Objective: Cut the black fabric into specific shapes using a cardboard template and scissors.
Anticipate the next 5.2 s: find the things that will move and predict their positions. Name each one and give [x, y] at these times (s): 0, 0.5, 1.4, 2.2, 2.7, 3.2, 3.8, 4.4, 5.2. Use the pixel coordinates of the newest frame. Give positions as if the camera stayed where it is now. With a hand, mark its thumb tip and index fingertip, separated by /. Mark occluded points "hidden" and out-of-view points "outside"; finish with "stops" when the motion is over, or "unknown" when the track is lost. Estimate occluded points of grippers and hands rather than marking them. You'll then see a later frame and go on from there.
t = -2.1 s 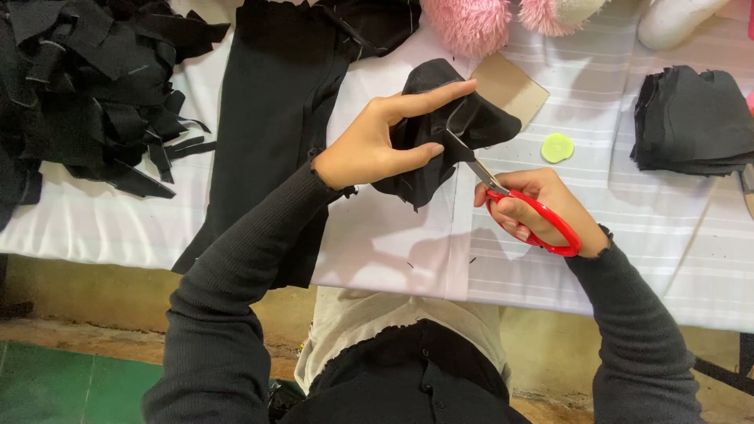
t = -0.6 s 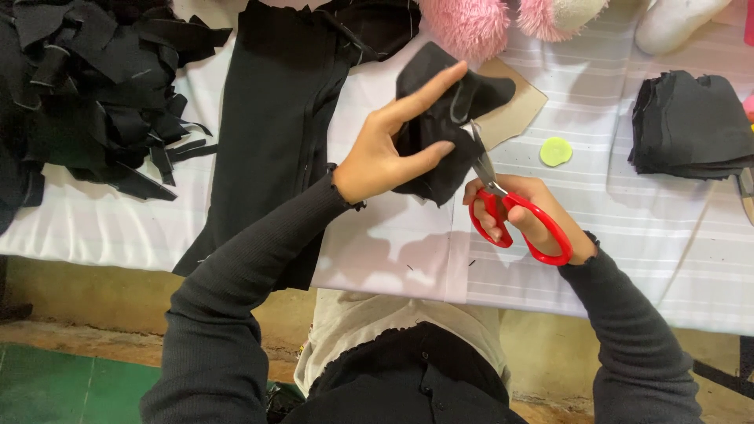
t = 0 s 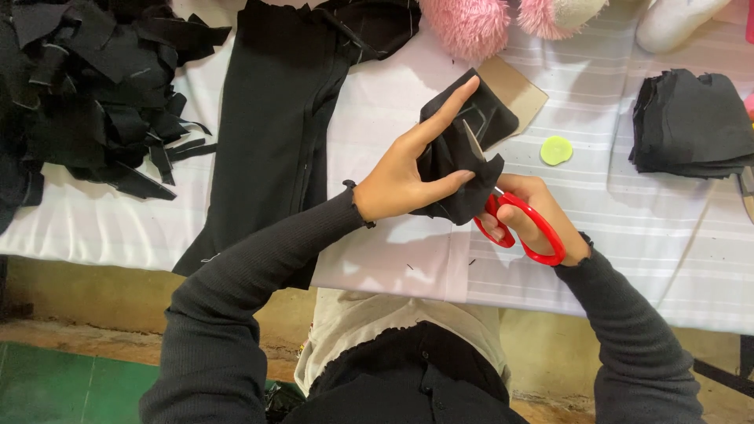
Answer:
red-handled scissors: [500, 194] [499, 198] [504, 188] [499, 183] [499, 182] [501, 188] [496, 197] [498, 198] [498, 225]
chalk-marked black fabric piece: [459, 153] [442, 163] [458, 145] [454, 133] [455, 131] [446, 128] [444, 152] [445, 153] [422, 195]
left hand: [470, 171]/[469, 84] [450, 155]/[475, 125] [452, 139]/[462, 91] [464, 146]/[458, 83] [464, 144]/[459, 81] [455, 134]/[462, 83] [449, 166]/[477, 104] [447, 169]/[477, 108] [428, 216]/[481, 176]
right hand: [500, 208]/[488, 220] [496, 217]/[462, 201] [506, 197]/[474, 192] [501, 183]/[475, 202] [501, 182]/[479, 202] [511, 199]/[478, 209] [505, 218]/[468, 214] [495, 208]/[474, 214] [500, 254]/[481, 244]

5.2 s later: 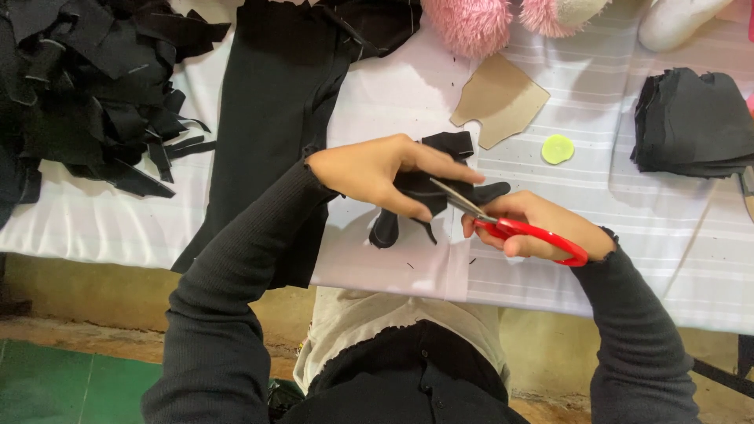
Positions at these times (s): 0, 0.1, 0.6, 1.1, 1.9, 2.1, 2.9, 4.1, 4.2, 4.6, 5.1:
red-handled scissors: [501, 225] [499, 232] [494, 237] [493, 239] [495, 231] [506, 204] [501, 200] stops
chalk-marked black fabric piece: [424, 194] [423, 202] [425, 212] [425, 213] [426, 202] [430, 177] [426, 165] [433, 167] stops
left hand: [430, 215]/[484, 176] [424, 227]/[479, 193] [424, 239]/[478, 209] [423, 242]/[480, 212] [431, 231]/[480, 199] [447, 184]/[478, 151] [451, 171]/[477, 127] [450, 185]/[485, 135] [451, 182]/[486, 134] [450, 179]/[483, 125] [450, 181]/[484, 127]
right hand: [502, 254]/[483, 244] [502, 266]/[486, 249] [495, 278]/[478, 254] [488, 276]/[496, 256] [487, 260]/[484, 247] [510, 230]/[491, 226] [518, 234]/[468, 211] [494, 233]/[475, 217] stops

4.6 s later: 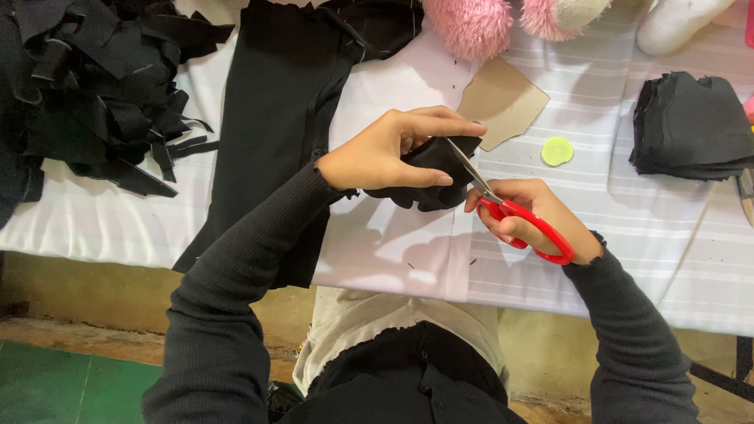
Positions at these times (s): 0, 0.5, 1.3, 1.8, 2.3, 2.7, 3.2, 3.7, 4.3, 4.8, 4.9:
chalk-marked black fabric piece: [434, 165] [433, 165] [427, 163] [427, 163] [427, 165] [428, 161] [429, 149] [428, 151] [427, 148] stops
left hand: [450, 180]/[483, 127] [450, 182]/[483, 129] [445, 165]/[474, 131] [444, 177]/[478, 128] [441, 178]/[481, 131] [448, 153]/[470, 100] [454, 138]/[468, 111] [452, 136]/[459, 92] [447, 136]/[457, 88] [431, 108]/[442, 86] [432, 105]/[440, 82]
right hand: [495, 233]/[472, 214] [498, 234]/[472, 215] [500, 228]/[480, 218] [497, 228]/[480, 219] [495, 230]/[478, 221] [499, 215]/[479, 212] [495, 206]/[473, 203] [492, 204]/[473, 210] [487, 202]/[473, 209] stops

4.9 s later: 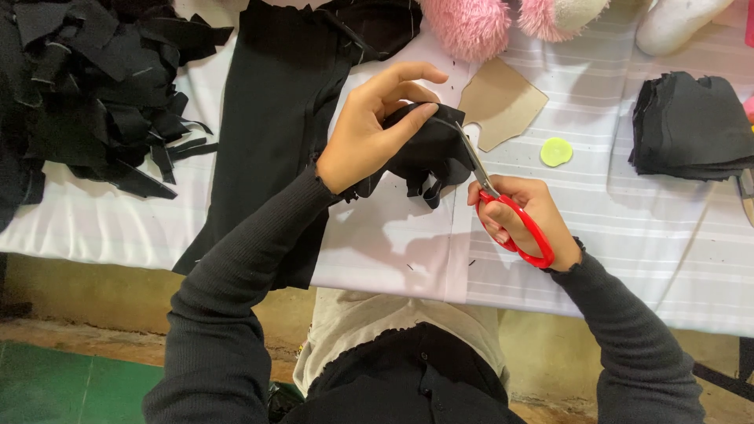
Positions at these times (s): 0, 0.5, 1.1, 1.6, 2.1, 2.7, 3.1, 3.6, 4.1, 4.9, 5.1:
red-handled scissors: [492, 193] [492, 195] [500, 192] [510, 179] [527, 171] [528, 172] [529, 172] [529, 171] [517, 169] [489, 185] [488, 187]
chalk-marked black fabric piece: [424, 145] [421, 144] [415, 147] [436, 181] [437, 163] [442, 154] [446, 165] [451, 168] [456, 162] [432, 128] [422, 106]
left hand: [431, 105]/[439, 82] [430, 105]/[439, 79] [426, 103]/[443, 73] [462, 172]/[494, 139] [430, 130]/[452, 135] [430, 112]/[419, 83] [435, 133]/[437, 106] [442, 156]/[435, 156] [446, 133]/[460, 140] [458, 136]/[462, 114] [444, 117]/[452, 80]
right hand: [485, 203]/[472, 210] [482, 203]/[472, 213] [480, 198]/[473, 198] [484, 183]/[480, 181] [504, 171]/[498, 171] [499, 172]/[504, 182] [503, 176]/[496, 174] [502, 175]/[497, 173] [502, 171]/[485, 155] [485, 199]/[452, 187] [486, 202]/[450, 194]

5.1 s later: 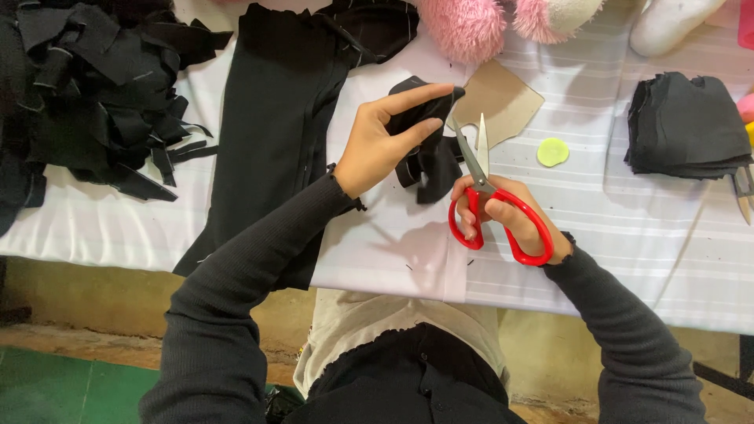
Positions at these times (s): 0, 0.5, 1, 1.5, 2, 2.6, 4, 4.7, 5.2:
chalk-marked black fabric piece: [419, 110] [437, 130] [441, 131] [439, 127] [437, 127] [437, 128] [433, 125] [446, 137] [449, 141]
left hand: [442, 121]/[449, 84] [460, 154]/[468, 102] [466, 156]/[465, 91] [463, 150]/[457, 86] [463, 150]/[455, 84] [464, 149]/[454, 86] [455, 142]/[452, 83] [467, 169]/[472, 93] [472, 173]/[472, 91]
right hand: [484, 204]/[448, 196] [482, 200]/[454, 199] [486, 204]/[454, 198] [480, 194]/[458, 198] [478, 192]/[461, 197] [483, 199]/[457, 197] [475, 188]/[465, 200] [494, 203]/[458, 202] [491, 199]/[462, 202]

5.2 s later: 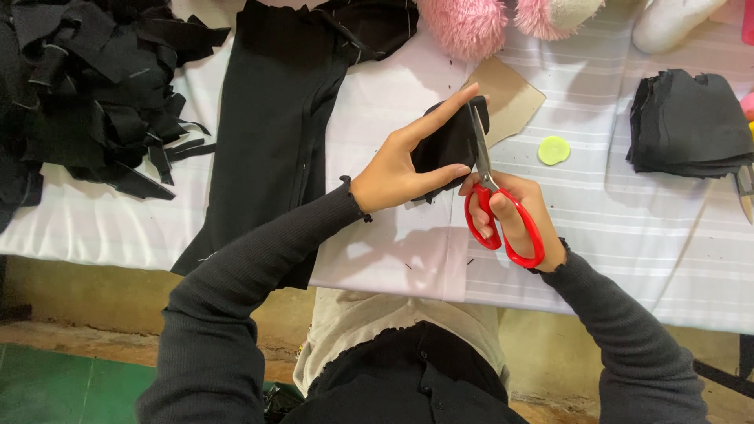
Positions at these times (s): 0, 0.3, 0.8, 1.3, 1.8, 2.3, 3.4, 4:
chalk-marked black fabric piece: [449, 138] [449, 136] [450, 137] [449, 137] [443, 125] [438, 125] [431, 123] [427, 116]
left hand: [472, 170]/[472, 87] [470, 168]/[469, 84] [471, 171]/[469, 85] [473, 171]/[467, 83] [456, 136]/[466, 100] [444, 120]/[455, 91] [439, 123]/[460, 97] [442, 131]/[457, 76]

